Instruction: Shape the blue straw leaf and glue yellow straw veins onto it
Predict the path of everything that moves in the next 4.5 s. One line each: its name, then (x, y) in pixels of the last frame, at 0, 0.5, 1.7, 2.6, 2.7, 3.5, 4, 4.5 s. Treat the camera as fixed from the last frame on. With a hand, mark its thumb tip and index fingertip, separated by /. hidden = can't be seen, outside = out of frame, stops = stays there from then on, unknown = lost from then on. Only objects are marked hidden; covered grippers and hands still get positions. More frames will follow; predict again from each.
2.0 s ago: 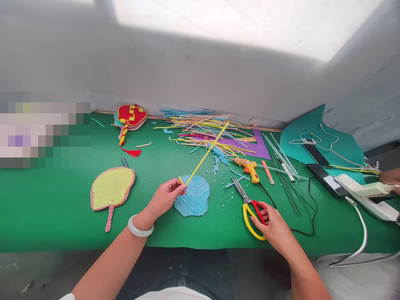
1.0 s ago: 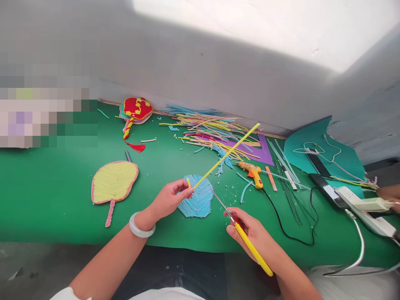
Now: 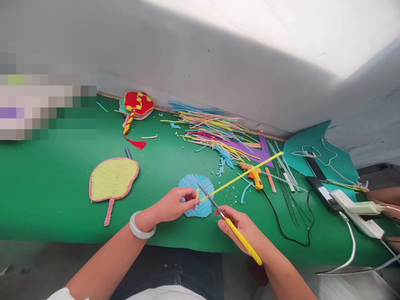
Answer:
red and yellow scissors: (227, 220) (227, 221) (245, 213) (246, 199) (246, 201) (250, 203) stops
long yellow straw: (241, 176) (230, 181) (222, 179) (229, 173) (228, 166) (229, 191) (223, 193) (222, 192)
left hand: (201, 201)/(195, 206) (201, 202)/(194, 207) (194, 193)/(186, 199) (214, 181)/(215, 185) (212, 179)/(211, 183) (202, 194)/(198, 193) (199, 190)/(196, 192) (195, 184)/(193, 188)
right hand: (216, 220)/(216, 220) (215, 221)/(218, 222) (235, 209)/(239, 211) (244, 202)/(248, 197) (245, 202)/(245, 194) (214, 190)/(209, 191) (207, 193)/(203, 195) (217, 190)/(211, 191)

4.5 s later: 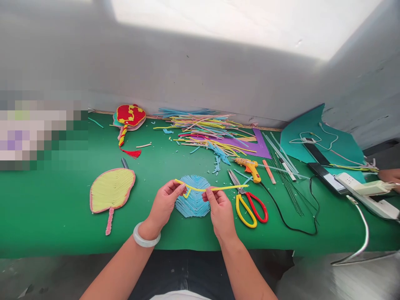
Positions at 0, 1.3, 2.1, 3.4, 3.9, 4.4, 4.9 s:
long yellow straw: (214, 189) (216, 187) (209, 184) (219, 184) (206, 184) (204, 180) (196, 176)
left hand: (186, 185)/(186, 189) (193, 191)/(190, 194) (191, 193)/(189, 195) (182, 188)/(180, 190) (190, 187)/(186, 190) stops
right hand: (209, 188)/(206, 190) (202, 191)/(200, 196) (194, 200)/(193, 206) (209, 195)/(210, 205) (196, 203)/(196, 208) (194, 199)/(194, 203) (194, 196)/(194, 200)

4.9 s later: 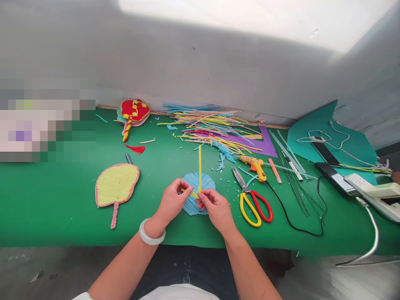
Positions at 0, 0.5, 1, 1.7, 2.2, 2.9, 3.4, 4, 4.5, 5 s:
long yellow straw: (200, 173) (205, 171) (202, 170) (208, 178) (214, 165) (216, 162) (216, 160) (214, 161) (211, 160) (211, 161)
short yellow V-shaped straw piece: (196, 194) (198, 194) (198, 192) (201, 200) (203, 186) (201, 171) stops
left hand: (193, 187)/(188, 190) (197, 189)/(193, 193) (196, 189)/(190, 195) (201, 194)/(195, 201) (203, 180)/(197, 186) (193, 164)/(194, 162) (197, 176)/(206, 170) (199, 181)/(205, 177) stops
right hand: (198, 193)/(198, 197) (201, 192)/(200, 195) (202, 191)/(200, 193) (203, 194)/(202, 196) (206, 180)/(209, 182) (205, 168)/(206, 171) (205, 167)/(206, 173) (205, 167)/(207, 172) (208, 169)/(207, 171) (205, 175)/(201, 176)

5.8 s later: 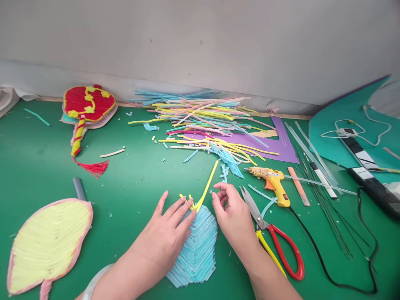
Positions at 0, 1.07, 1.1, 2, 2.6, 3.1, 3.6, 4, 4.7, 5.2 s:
long yellow straw: (206, 188) (207, 187) (206, 187) (196, 184) (181, 184) (177, 180) (172, 179) stops
short yellow V-shaped straw piece: (193, 204) (192, 206) (191, 206) (211, 188) (192, 207) (191, 206) (193, 214) (188, 210) (186, 211) (184, 213)
blue straw leaf: (193, 245) (193, 245) (193, 245) (193, 245) (193, 245) (193, 245) (193, 245) (193, 245) (187, 255) (187, 256)
left hand: (189, 227)/(198, 215) (181, 221)/(196, 213) (182, 221)/(196, 212) (177, 203)/(182, 205) (170, 207)/(183, 196) (172, 201)/(175, 195) (186, 210)/(190, 209) (179, 205)/(180, 207) (177, 207)/(179, 210) (176, 207)/(176, 212)
right hand: (214, 193)/(213, 192) (199, 208)/(193, 205) (199, 208)/(193, 205) (218, 201)/(213, 195) (201, 215)/(195, 210) (205, 207)/(200, 206) (206, 208)/(199, 207) (200, 221)/(201, 211) (196, 222)/(192, 211) (196, 222)/(191, 211)

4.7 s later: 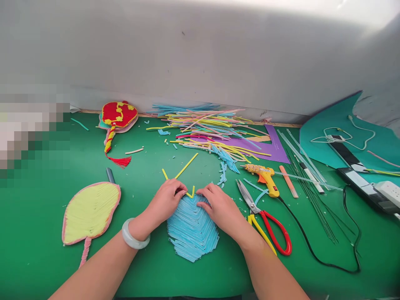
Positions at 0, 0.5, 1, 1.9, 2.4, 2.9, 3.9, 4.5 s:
short yellow V-shaped straw piece: (192, 195) (190, 196) (191, 197) (193, 192) (194, 194) (205, 210) stops
yellow hot glue gun: (265, 177) (265, 177) (265, 177) (264, 174) (313, 164) (280, 244) (247, 233) (246, 234)
left hand: (185, 190)/(186, 193) (184, 189)/(184, 195) (184, 190)/(185, 196) (188, 189)/(186, 191) (190, 192)/(188, 192) (200, 207)/(196, 205) stops
right hand: (200, 203)/(197, 195) (200, 203)/(196, 195) (199, 204)/(194, 196) (268, 179)/(275, 182) (298, 177)/(302, 173) (257, 253)/(246, 242) (228, 237)/(226, 244) (227, 236)/(226, 247)

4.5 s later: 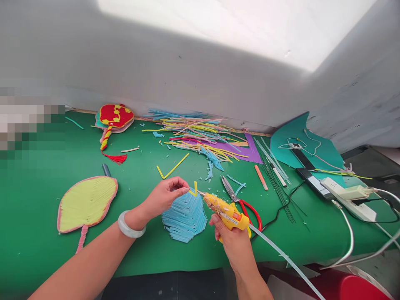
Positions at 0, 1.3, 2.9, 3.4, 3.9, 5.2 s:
short yellow V-shaped straw piece: (195, 193) (194, 189) (195, 188) (195, 189) (194, 188) (182, 172)
yellow hot glue gun: (227, 213) (225, 215) (222, 216) (222, 219) hidden (245, 174)
left hand: (192, 188)/(188, 191) (191, 186)/(186, 188) (190, 187)/(185, 190) (191, 189)/(186, 191) (189, 186)/(185, 190) (175, 169)/(174, 174)

